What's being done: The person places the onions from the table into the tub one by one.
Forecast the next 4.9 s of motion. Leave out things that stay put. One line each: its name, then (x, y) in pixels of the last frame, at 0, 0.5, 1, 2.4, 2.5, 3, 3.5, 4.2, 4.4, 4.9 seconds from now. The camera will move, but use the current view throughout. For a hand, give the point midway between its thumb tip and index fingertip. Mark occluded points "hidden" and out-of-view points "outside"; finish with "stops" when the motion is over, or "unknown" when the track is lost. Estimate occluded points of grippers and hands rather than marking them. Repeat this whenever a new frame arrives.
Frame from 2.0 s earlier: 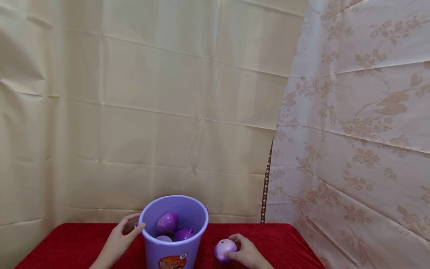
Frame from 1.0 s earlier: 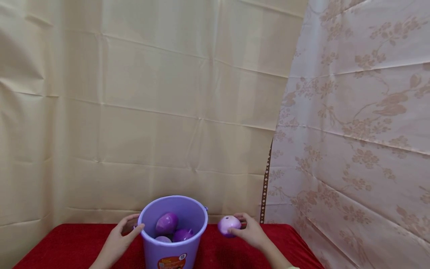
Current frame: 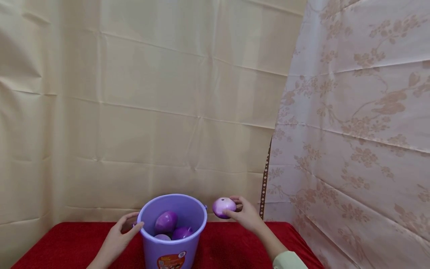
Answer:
pale purple onion: (224, 208) (218, 204) (214, 200) (194, 200) (193, 201) (189, 200) (188, 201) (189, 202) stops
left hand: (142, 218) (142, 217) (142, 218) (142, 218) (142, 218) (142, 218) (143, 217) (143, 217) (143, 214) (149, 206)
right hand: (227, 205) (222, 201) (217, 197) (197, 197) (196, 197) (193, 198) (191, 198) (193, 199) stops

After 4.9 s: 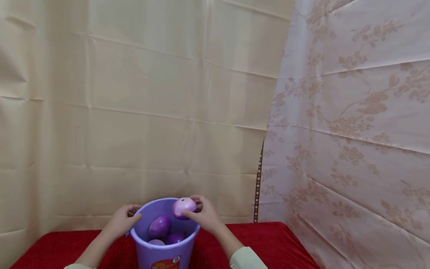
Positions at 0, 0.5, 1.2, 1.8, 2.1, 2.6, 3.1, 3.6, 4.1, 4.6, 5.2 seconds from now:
pale purple onion: (184, 208) (178, 218) stops
deep purple onion: hidden hidden hidden hidden hidden hidden hidden hidden (230, 266) (231, 254) (229, 237)
right hand: (187, 205) (194, 213) (213, 245) outside outside outside outside outside (229, 263) (228, 246) (226, 229)

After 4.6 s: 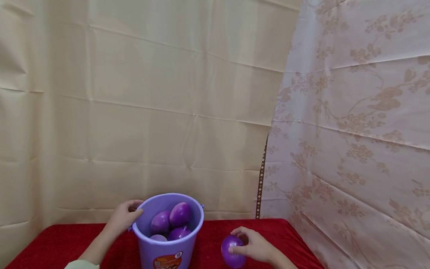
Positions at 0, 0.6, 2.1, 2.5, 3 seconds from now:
deep purple onion: (233, 251) (232, 234) (217, 207) (211, 205) hidden
right hand: (230, 242) (228, 226) (216, 200) (211, 197) unknown

